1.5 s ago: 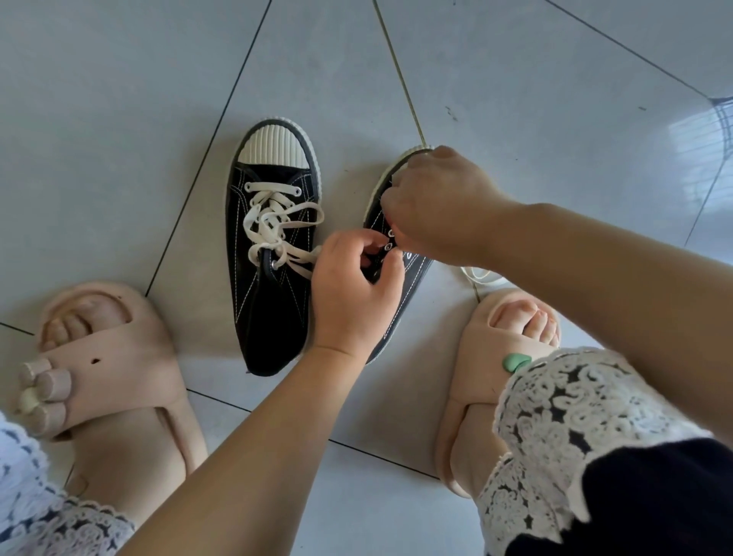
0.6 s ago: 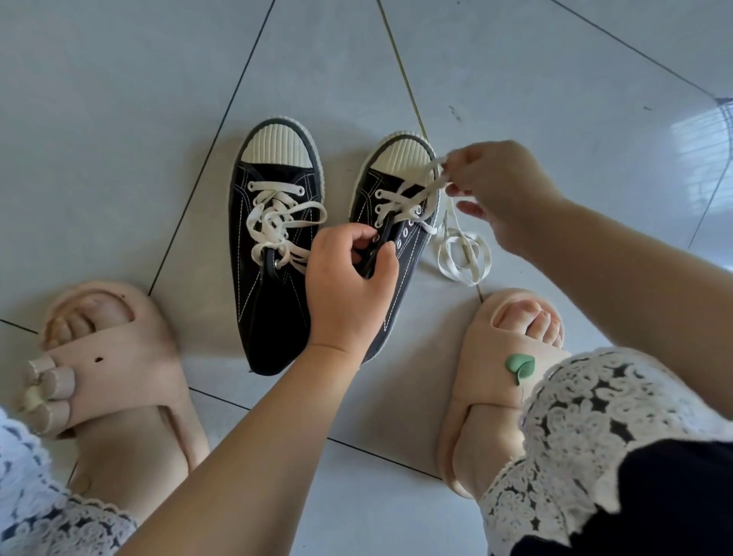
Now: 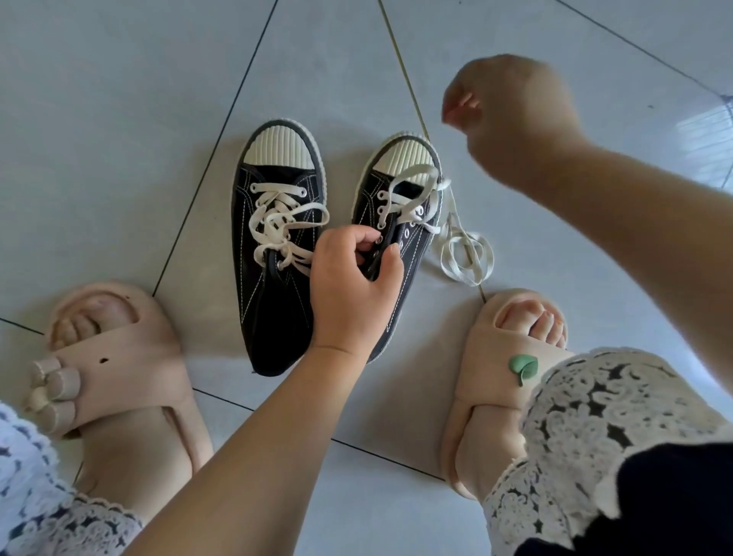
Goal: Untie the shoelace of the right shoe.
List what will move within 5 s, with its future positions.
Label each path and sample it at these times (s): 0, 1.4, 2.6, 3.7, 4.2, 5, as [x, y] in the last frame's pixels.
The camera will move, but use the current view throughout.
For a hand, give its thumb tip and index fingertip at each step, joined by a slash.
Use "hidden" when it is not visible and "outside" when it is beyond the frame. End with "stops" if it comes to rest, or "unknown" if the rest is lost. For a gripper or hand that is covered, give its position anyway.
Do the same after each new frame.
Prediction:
black canvas sneaker: [393, 238] [401, 241] [403, 242] [402, 242] [407, 248] [420, 259]
white shoelace: [435, 212] [444, 215] [433, 223] [423, 212] [436, 231] [461, 237]
left hand: [392, 241]/[377, 234] [394, 242]/[384, 242] [398, 244]/[387, 245] [398, 240]/[386, 231] [375, 235]/[376, 235] [386, 242]/[386, 242]
right hand: [457, 95]/[440, 98] [537, 21]/[527, 43] [417, 102]/[388, 98] [421, 213]/[423, 221] [441, 215]/[441, 223] [499, 196]/[501, 175]

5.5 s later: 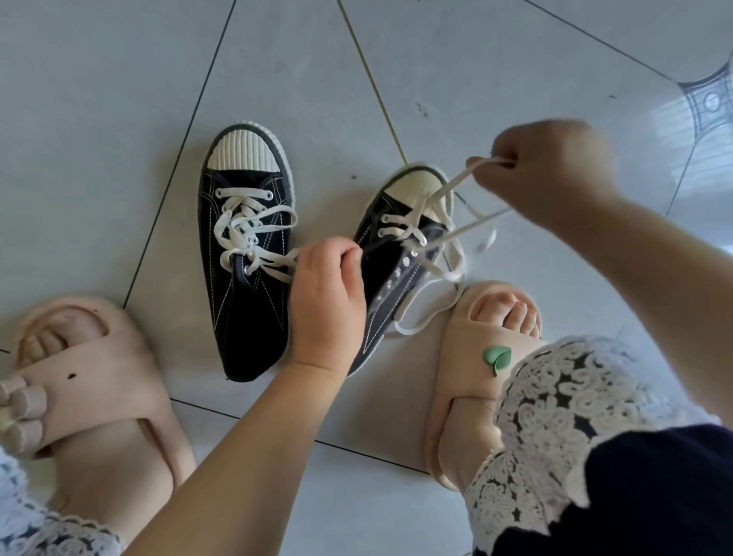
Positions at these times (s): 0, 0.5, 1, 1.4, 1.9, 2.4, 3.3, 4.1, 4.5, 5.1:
black canvas sneaker: [386, 261] [371, 257] [370, 257] [370, 258] [371, 255] [373, 260] [373, 258] [368, 251] stops
white shoelace: [429, 233] [424, 238] [431, 229] [400, 219] [389, 221] [412, 333] [418, 330] [415, 199] [370, 207] [394, 215]
left hand: [345, 250]/[346, 252] [330, 247]/[333, 248] [332, 249]/[335, 249] [331, 253]/[336, 253] [350, 247]/[345, 250] [360, 250]/[349, 254] [358, 249]/[351, 260] stops
right hand: [472, 155]/[515, 179] [444, 193]/[460, 235] [496, 211]/[502, 195] [400, 236]/[426, 244] [391, 191]/[381, 173] [407, 214]/[393, 239] [411, 206]/[404, 218] [420, 144]/[409, 149] [362, 204]/[336, 178] [394, 190]/[382, 181]

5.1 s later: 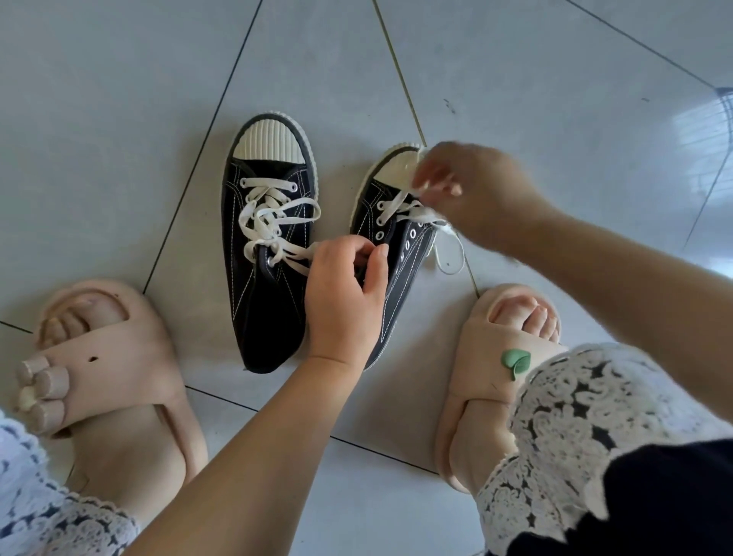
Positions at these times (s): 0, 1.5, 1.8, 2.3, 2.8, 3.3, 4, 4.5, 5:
white shoelace: [418, 212] [461, 204] [422, 227] [411, 251] [465, 210] [447, 220] [465, 206] [429, 225] [459, 214]
right hand: [420, 186]/[408, 177] [507, 189]/[505, 189] [461, 217]/[453, 218] [407, 203]/[413, 209] [580, 27]/[600, 36] [457, 214]/[465, 213] [598, 145]/[588, 151] [439, 229]/[445, 226] [504, 175]/[496, 181]

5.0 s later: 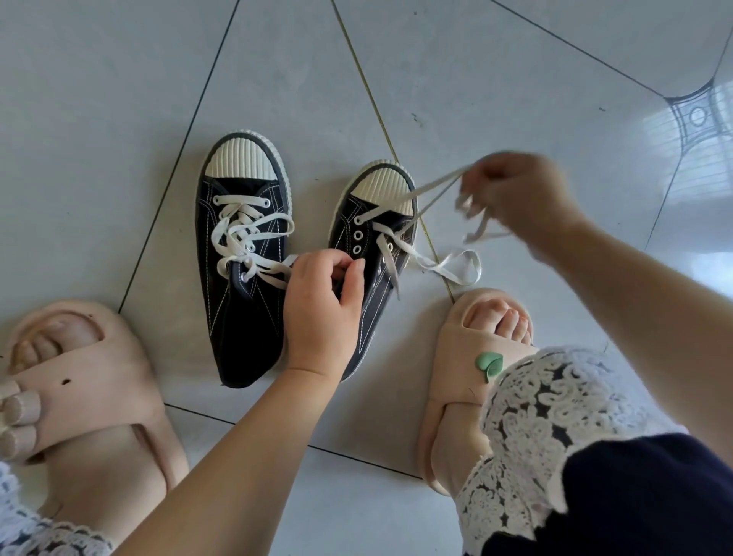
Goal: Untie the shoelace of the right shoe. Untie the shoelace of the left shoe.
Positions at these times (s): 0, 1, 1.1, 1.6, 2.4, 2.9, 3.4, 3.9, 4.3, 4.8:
black canvas sneaker: [368, 260] [370, 263] [370, 263] [371, 262] [375, 263] [372, 270] [367, 269] [365, 273] [356, 284] [356, 284]
white shoelace: [429, 224] [422, 152] [414, 173] [417, 118] [498, 80] [361, 205] [396, 136] [445, 166] [435, 200] [435, 200]
left hand: [354, 258]/[344, 266] [355, 259]/[347, 268] [356, 260]/[346, 268] [357, 259]/[350, 268] [360, 261]/[354, 271] [352, 260]/[346, 271] [338, 256]/[337, 267] [351, 250]/[345, 261] [276, 244]/[276, 254] [230, 257]/[224, 236]
right hand: [470, 186]/[461, 192] [483, 118]/[474, 123] [434, 185]/[437, 203] [436, 128]/[445, 146] [525, 4]/[542, 17] [361, 231]/[358, 195] [392, 144]/[397, 137] [450, 170]/[445, 176] [455, 188]/[442, 171] [307, 240]/[286, 249]

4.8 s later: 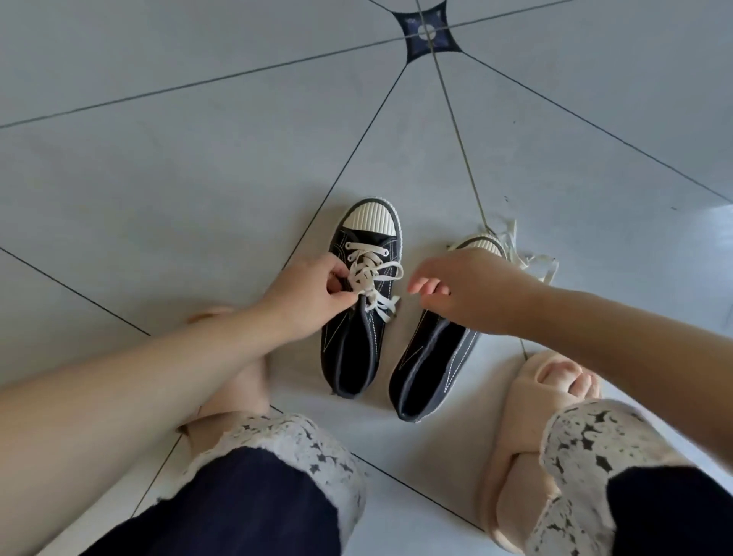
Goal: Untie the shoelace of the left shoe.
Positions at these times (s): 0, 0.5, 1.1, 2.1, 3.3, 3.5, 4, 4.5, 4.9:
black canvas sneaker: [361, 298] [361, 298] [361, 298] [361, 298] [361, 298] [361, 298] [359, 296] [346, 289] [348, 282]
white shoelace: [369, 275] [366, 282] [362, 278] [365, 271] [359, 275] [361, 272] [362, 272] [355, 270] [372, 270]
left hand: [357, 291]/[351, 274] [369, 273]/[364, 270] [291, 241]/[290, 238] [370, 293]/[363, 273] [297, 280]/[294, 285] [333, 285]/[307, 252] [370, 317]/[354, 294] [330, 302]/[332, 282] [320, 298]/[323, 287]
right hand: [426, 287]/[404, 291] [354, 275]/[357, 270] [407, 266]/[404, 269] [363, 290]/[377, 293] [486, 173]/[486, 164] [426, 262]/[416, 258] [364, 295]/[372, 297] [362, 283]/[358, 284] [391, 267]/[387, 262]

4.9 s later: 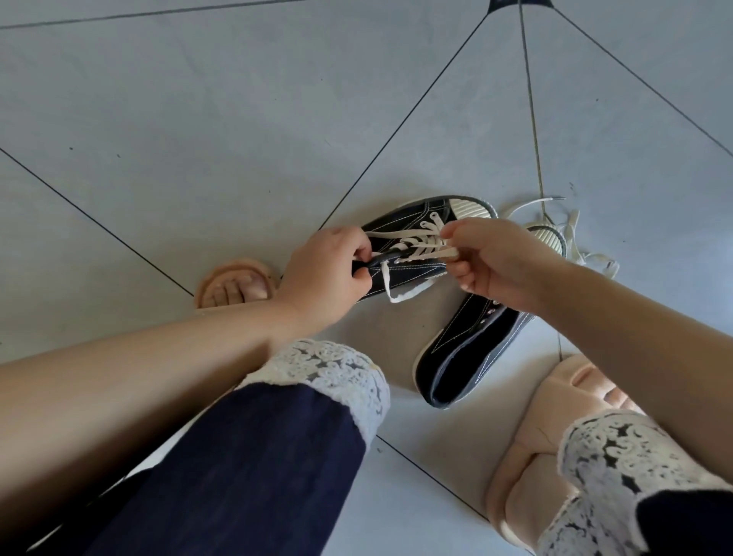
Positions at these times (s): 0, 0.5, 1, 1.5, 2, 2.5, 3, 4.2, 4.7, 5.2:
black canvas sneaker: [392, 252] [399, 250] [391, 251] [392, 248] [388, 249] [384, 246] [377, 244] [376, 257] [381, 265] [384, 265]
white shoelace: [421, 243] [405, 241] [422, 242] [408, 241] [414, 243] [420, 236] [389, 249] [394, 261] [410, 254] [419, 261]
left hand: [359, 265]/[364, 254] [376, 266]/[372, 252] [369, 261]/[368, 253] [371, 262]/[366, 247] [374, 263]/[378, 252] [361, 260]/[356, 256] [360, 265]/[355, 259] [364, 266]/[360, 261] [370, 287]/[365, 255] [368, 281]/[372, 251]
right hand: [442, 242]/[440, 236] [412, 250]/[414, 249] [459, 251]/[454, 231] [433, 249]/[436, 248] [421, 269]/[428, 249] [501, 220]/[503, 228] [390, 257]/[395, 233] [409, 262]/[415, 271] [402, 293]/[406, 298] [485, 255]/[477, 255]

